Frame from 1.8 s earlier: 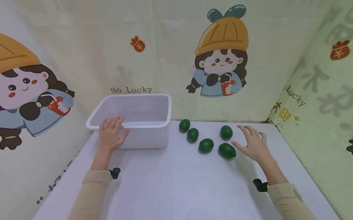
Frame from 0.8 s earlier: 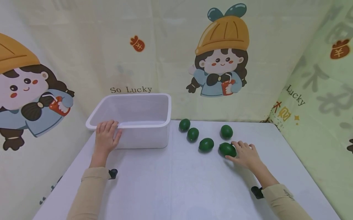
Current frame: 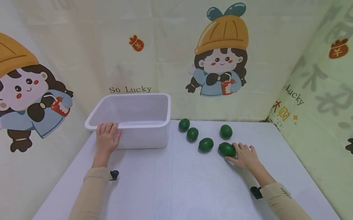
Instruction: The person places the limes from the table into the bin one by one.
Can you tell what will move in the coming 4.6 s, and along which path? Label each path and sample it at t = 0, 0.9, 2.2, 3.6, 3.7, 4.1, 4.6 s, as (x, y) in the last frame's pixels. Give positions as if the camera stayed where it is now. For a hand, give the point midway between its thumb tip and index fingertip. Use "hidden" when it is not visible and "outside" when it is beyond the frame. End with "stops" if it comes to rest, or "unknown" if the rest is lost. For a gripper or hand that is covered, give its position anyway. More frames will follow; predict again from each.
green lime: (227, 150) (226, 149) (222, 136) (192, 117) (191, 116) (184, 112) (176, 108)
right hand: (231, 152) (230, 152) (225, 139) (195, 119) (193, 118) (186, 114) (178, 109)

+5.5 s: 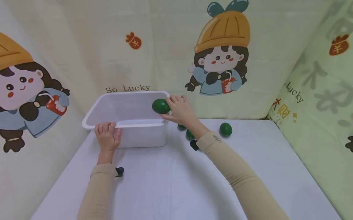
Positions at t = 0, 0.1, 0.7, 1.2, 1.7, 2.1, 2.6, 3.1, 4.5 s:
green lime: (161, 106) (160, 106) (154, 108) (151, 111) (121, 121) stops
right hand: (163, 108) (161, 108) (155, 110) (153, 112) (153, 112) (155, 111) (163, 109) (174, 111) (199, 131)

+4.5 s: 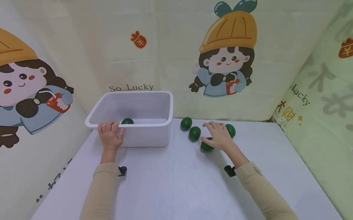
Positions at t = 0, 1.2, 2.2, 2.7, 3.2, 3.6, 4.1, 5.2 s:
green lime: (207, 145) (208, 144) (208, 144) (208, 144) (206, 142) (207, 140) (205, 135) (208, 134)
right hand: (202, 133) (210, 145) (210, 145) (210, 145) (209, 146) (209, 143) (208, 138) (199, 129)

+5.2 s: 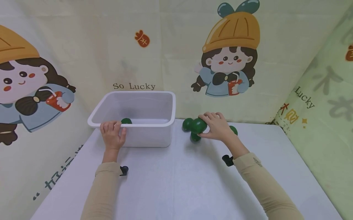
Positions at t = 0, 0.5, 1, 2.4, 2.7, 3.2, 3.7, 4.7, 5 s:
green lime: (199, 126) (191, 121) (186, 117) (169, 109) (164, 108) (161, 108) (158, 109) (138, 103) (138, 103)
right hand: (199, 126) (192, 122) (186, 117) (170, 110) (165, 110) (162, 110) (160, 111) (158, 109) (159, 109)

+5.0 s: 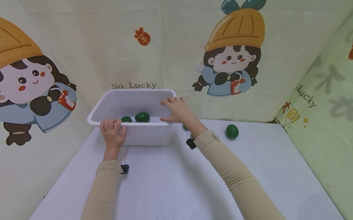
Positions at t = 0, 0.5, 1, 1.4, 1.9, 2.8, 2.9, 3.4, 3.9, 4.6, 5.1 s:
right hand: (160, 111) (165, 109) (177, 109) (185, 111) (195, 113) (210, 118) (212, 118) (218, 120) (224, 123) (231, 127) (232, 129)

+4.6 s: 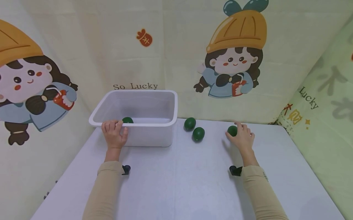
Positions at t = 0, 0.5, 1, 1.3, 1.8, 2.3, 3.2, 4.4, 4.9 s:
green lime: (233, 131) (233, 132) (232, 132) (232, 131) (232, 131) (232, 130) (233, 133) (232, 129) (228, 125)

